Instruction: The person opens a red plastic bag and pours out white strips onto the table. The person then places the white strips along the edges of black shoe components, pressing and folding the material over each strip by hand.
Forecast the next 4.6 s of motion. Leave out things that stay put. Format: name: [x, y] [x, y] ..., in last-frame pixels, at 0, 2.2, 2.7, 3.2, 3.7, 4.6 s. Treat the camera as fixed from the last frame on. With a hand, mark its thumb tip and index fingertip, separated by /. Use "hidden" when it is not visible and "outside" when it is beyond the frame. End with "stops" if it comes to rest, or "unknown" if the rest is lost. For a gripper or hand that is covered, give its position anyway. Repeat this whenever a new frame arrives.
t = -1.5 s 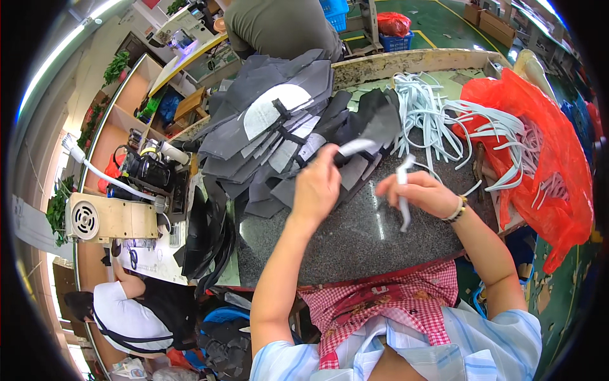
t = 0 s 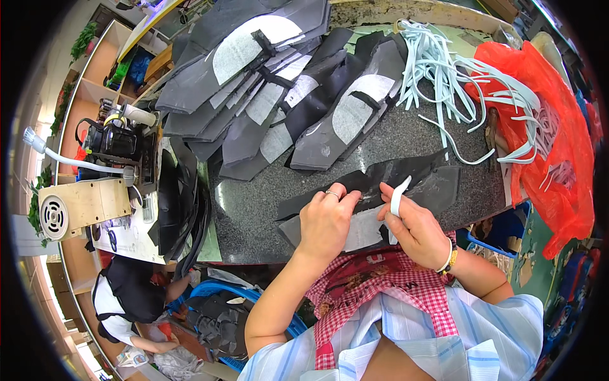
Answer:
black shoe component with white patch: [369, 205] [381, 199] [370, 204] stops
white strip: [394, 207] [389, 211] [438, 203] [427, 239] [371, 215] [368, 211]
left hand: [352, 204]/[354, 196] [358, 202]/[359, 196] [393, 268]/[390, 263] [362, 249]/[358, 242] [310, 217]/[309, 211] [375, 253]/[377, 217]
right hand: [390, 217]/[384, 214] [380, 233]/[377, 215] [439, 198]/[424, 192] [418, 238]/[417, 234] [388, 217]/[385, 207] [420, 202]/[421, 189]

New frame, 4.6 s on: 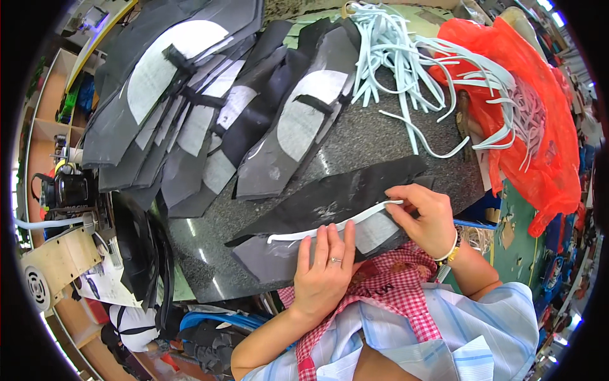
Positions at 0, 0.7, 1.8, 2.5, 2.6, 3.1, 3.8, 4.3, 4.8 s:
black shoe component with white patch: [338, 221] [358, 226] [337, 245] [327, 249] [324, 250] [322, 245] [326, 246] [319, 248] [336, 252]
white strip: [335, 227] [348, 227] [318, 246] [308, 240] [304, 240] hidden hidden hidden hidden
left hand: [350, 266]/[346, 231] [362, 221]/[354, 178] [343, 276]/[323, 250] [323, 269]/[286, 245] [321, 269]/[284, 244] [313, 270]/[282, 244] [253, 236]/[247, 244] [246, 241]/[239, 242] [329, 277]/[323, 251]
right hand: [392, 209]/[392, 195] [406, 222]/[400, 203] [388, 247]/[358, 237] [328, 252]/[316, 239] [325, 253]/[313, 238] [324, 254]/[311, 240] [330, 273]/[311, 257] [332, 296]/[295, 261] [348, 272]/[339, 244]

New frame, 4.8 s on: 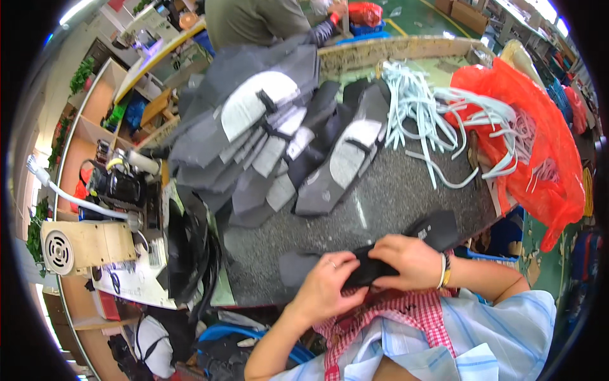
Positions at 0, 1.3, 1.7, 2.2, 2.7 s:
black shoe component with white patch: [369, 264] [369, 258] [373, 258] [206, 270] [171, 267]
left hand: [361, 288]/[358, 263] [376, 285]/[369, 267] [375, 276]/[370, 261] [248, 272]/[245, 265] [232, 303]/[224, 298]
right hand: [378, 283]/[372, 257] [399, 276]/[385, 261] [398, 274]/[386, 257] [419, 239]/[416, 227] [360, 284]/[338, 271]

